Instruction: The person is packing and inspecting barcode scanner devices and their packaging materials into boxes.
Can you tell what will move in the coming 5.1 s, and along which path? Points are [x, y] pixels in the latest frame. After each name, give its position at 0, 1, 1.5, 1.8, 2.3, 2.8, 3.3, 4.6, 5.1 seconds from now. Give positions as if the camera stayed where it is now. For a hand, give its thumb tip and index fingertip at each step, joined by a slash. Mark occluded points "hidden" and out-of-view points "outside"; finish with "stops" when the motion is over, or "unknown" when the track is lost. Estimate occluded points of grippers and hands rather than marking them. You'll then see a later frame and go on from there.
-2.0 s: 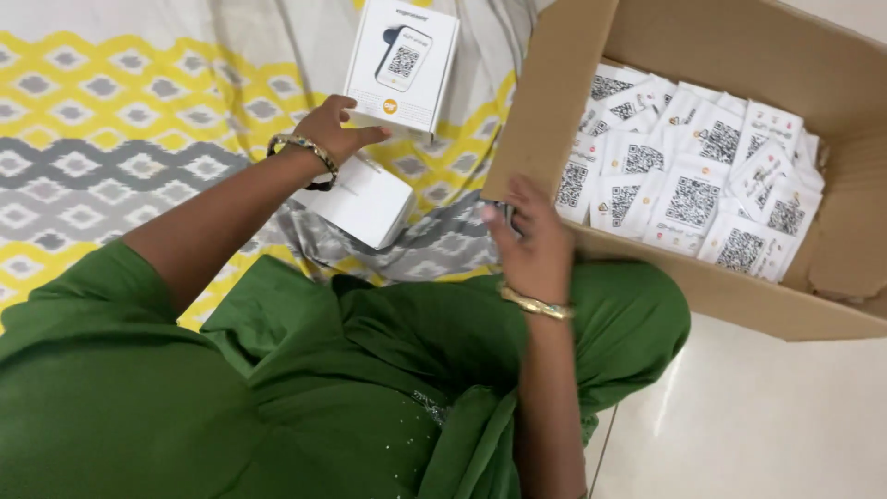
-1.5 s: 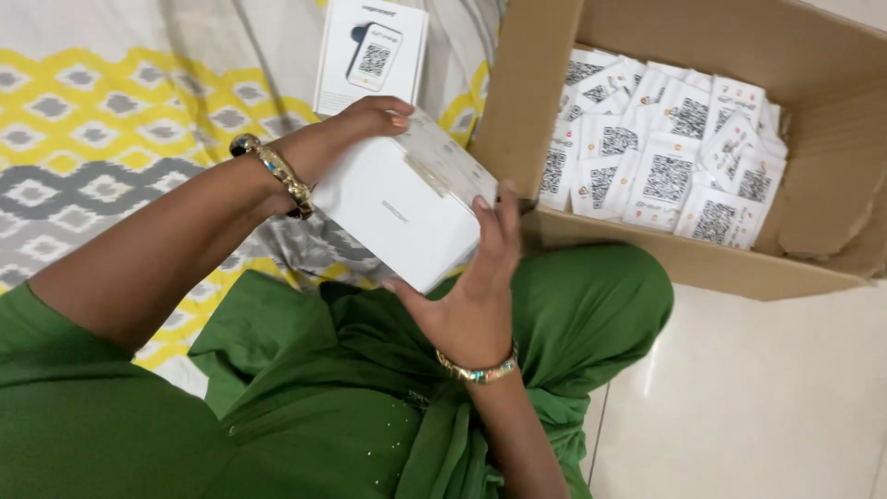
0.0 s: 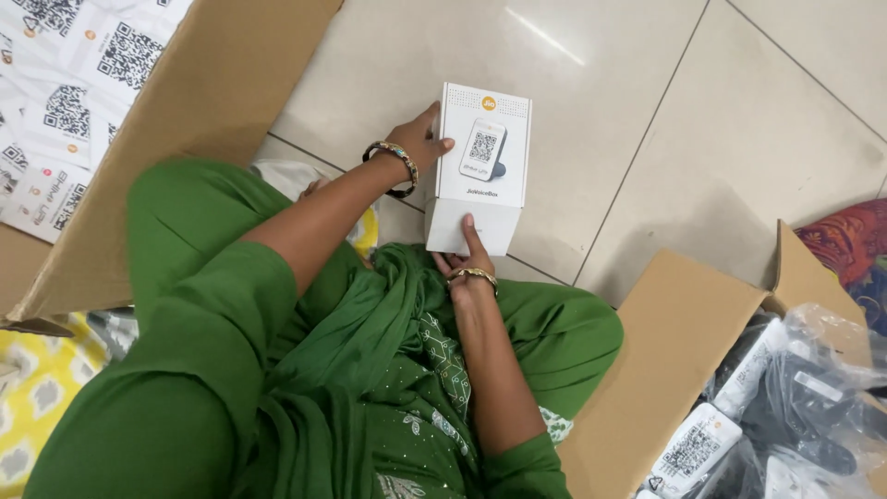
white JioVoiceBox product box: [481, 159] [465, 170] [466, 182] [472, 175] [465, 169] [448, 130] stops
plastic-wrapped QR code device: hidden hidden hidden hidden outside outside outside [447, 205] [426, 180]
left hand: [450, 145]/[433, 98] [432, 194]/[442, 120] [408, 207]/[430, 128] [403, 202]/[441, 130] [427, 189]/[452, 163] [670, 386]/[670, 373] outside/[823, 481] [450, 100]/[474, 74] [526, 107]/[528, 78]
right hand: [467, 218]/[462, 228] [592, 89]/[556, 94] [435, 221]/[451, 160] [449, 205]/[458, 155] [469, 195]/[461, 155] outside outside [490, 242]/[493, 201] [463, 139]/[481, 109]

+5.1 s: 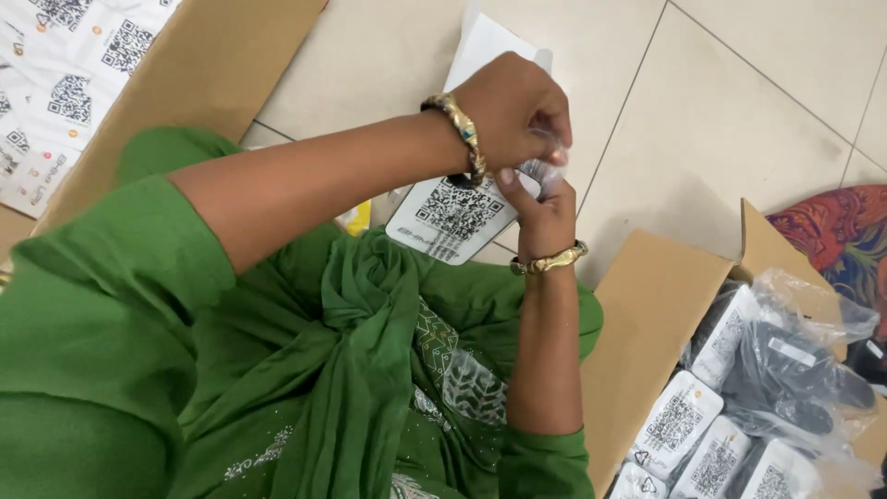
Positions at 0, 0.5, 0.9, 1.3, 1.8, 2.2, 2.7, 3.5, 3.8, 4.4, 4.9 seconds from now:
plastic-wrapped QR code device: [455, 211] [454, 174] [461, 173] [450, 163] [451, 167] [456, 169] [450, 165] [409, 207] [409, 207] [409, 207] hidden
white QR code card packet: hidden hidden hidden hidden hidden hidden hidden [11, 119] [4, 118] [339, 96] [457, 197]
left hand: [560, 163]/[559, 140] [479, 71]/[475, 97] [490, 96]/[482, 90] [449, 119]/[435, 125] [451, 126]/[431, 114] [434, 214]/[444, 135] [431, 215]/[440, 134] outside outside [271, 136]/[239, 54] [411, 235]/[416, 189]
right hand: [498, 181]/[509, 156] [507, 129]/[548, 87] [494, 165]/[510, 153] [492, 148]/[503, 137] [491, 162]/[492, 161] [440, 218]/[486, 151] [429, 216]/[478, 150] outside outside/[1, 84] [390, 122]/[436, 88] [461, 218]/[503, 185]

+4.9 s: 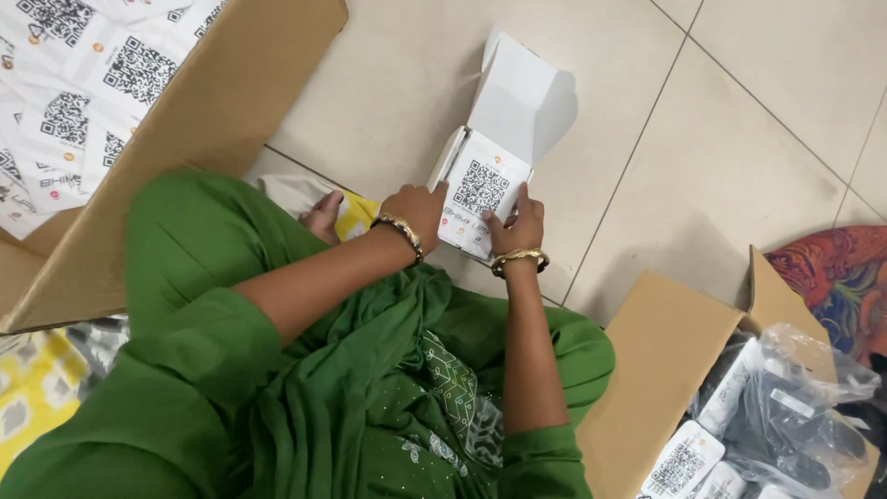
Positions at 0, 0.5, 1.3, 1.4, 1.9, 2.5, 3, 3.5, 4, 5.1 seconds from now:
white JioVoiceBox product box: [482, 191] [482, 191] [481, 188] [482, 183] [491, 183] [491, 190] [478, 182] [481, 166] [479, 167] [488, 195]
left hand: [436, 228]/[441, 185] [448, 240]/[456, 185] [451, 195]/[442, 132] [464, 187]/[472, 98] [449, 197]/[480, 115] [445, 193]/[470, 125] [404, 171]/[460, 147] [433, 223]/[413, 213] [431, 227]/[411, 226] [435, 239]/[455, 217]
right hand: [484, 217]/[526, 184] [543, 154]/[547, 165] [547, 193]/[564, 165] [539, 200]/[549, 171] [526, 202]/[566, 155] [522, 218]/[552, 163] [544, 244]/[510, 194] [480, 241]/[485, 226] [483, 243]/[491, 225] [487, 251]/[486, 228]

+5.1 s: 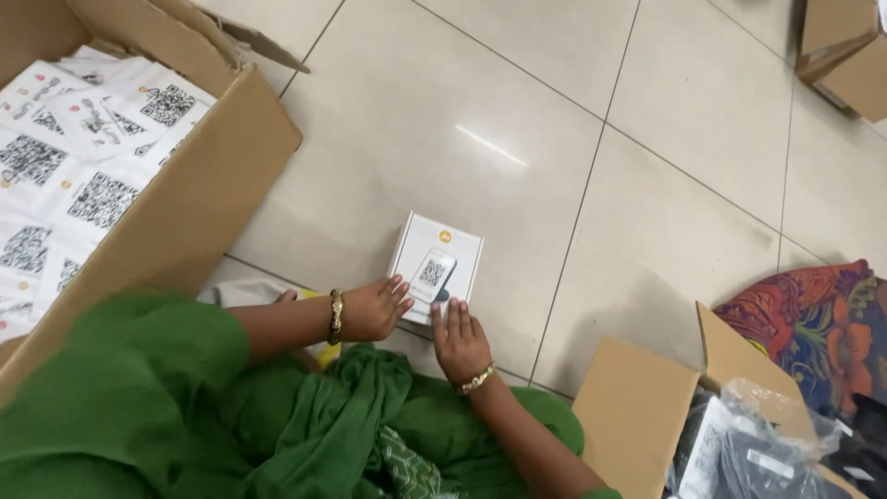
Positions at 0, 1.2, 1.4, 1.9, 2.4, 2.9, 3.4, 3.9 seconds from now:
second white JioVoiceBox product box: hidden outside outside outside outside [343, 196] [446, 238] [449, 242]
left hand: [390, 318]/[408, 294] outside outside outside outside [201, 261]/[160, 201] [431, 261]/[400, 222] [423, 243]/[406, 224]
right hand: [443, 323]/[438, 301] [193, 261]/[185, 224] outside outside outside [385, 251]/[387, 230] [468, 276]/[461, 288] [466, 282]/[455, 302]

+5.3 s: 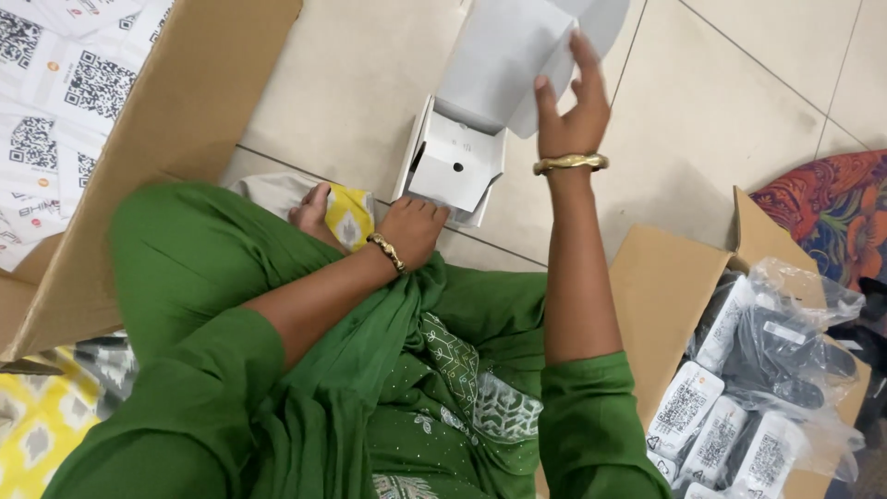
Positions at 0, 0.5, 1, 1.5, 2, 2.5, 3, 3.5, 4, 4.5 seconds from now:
second white JioVoiceBox product box: [455, 164] [457, 159] [462, 163] [473, 128] stops
second plastic-wrapped QR code device: hidden hidden hidden outside outside outside outside [737, 444] [564, 230] [482, 136]
left hand: [432, 230]/[448, 205] [436, 224]/[439, 213] [431, 231]/[443, 187] [438, 259]/[446, 195] outside outside outside [772, 473]/[781, 382] [580, 170]/[549, 200] [478, 123]/[461, 78]
right hand: [541, 78]/[576, 35] [449, 192]/[447, 169] [460, 182]/[451, 157] [522, 260]/[524, 229] outside outside outside [786, 400]/[789, 371] [605, 207]/[596, 181] [515, 103]/[523, 115]

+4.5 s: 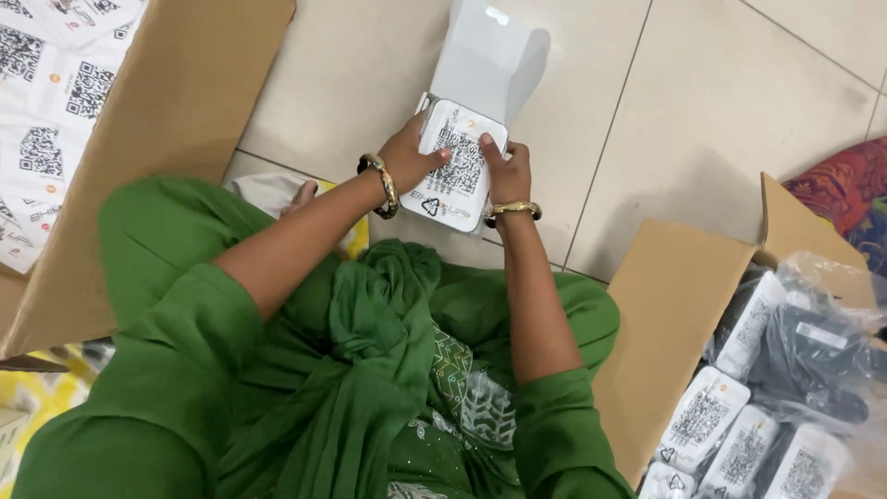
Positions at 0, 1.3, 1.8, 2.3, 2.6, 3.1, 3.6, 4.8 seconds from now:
second white JioVoiceBox product box: [460, 152] [460, 152] [460, 152] [460, 152] [460, 152] [460, 152] [460, 152] [465, 172]
second plastic-wrapped QR code device: [455, 166] [393, 179] [393, 179] [393, 179] [393, 179] hidden hidden hidden
second white QR code card packet: hidden hidden [62, 55] outside [403, 136] [453, 166] [450, 178] [437, 211]
left hand: [450, 154]/[434, 111] outside [80, 51]/[59, 42] [61, 29]/outside [377, 168]/[350, 73] [414, 202]/[421, 146] [431, 225]/[426, 157] [409, 188]/[436, 104]
right hand: [486, 134]/[496, 143] [311, 70]/[319, 24] [55, 43]/outside outside [455, 135]/[484, 89] [470, 177]/[497, 151] [552, 102]/[531, 119] [492, 181]/[519, 139]

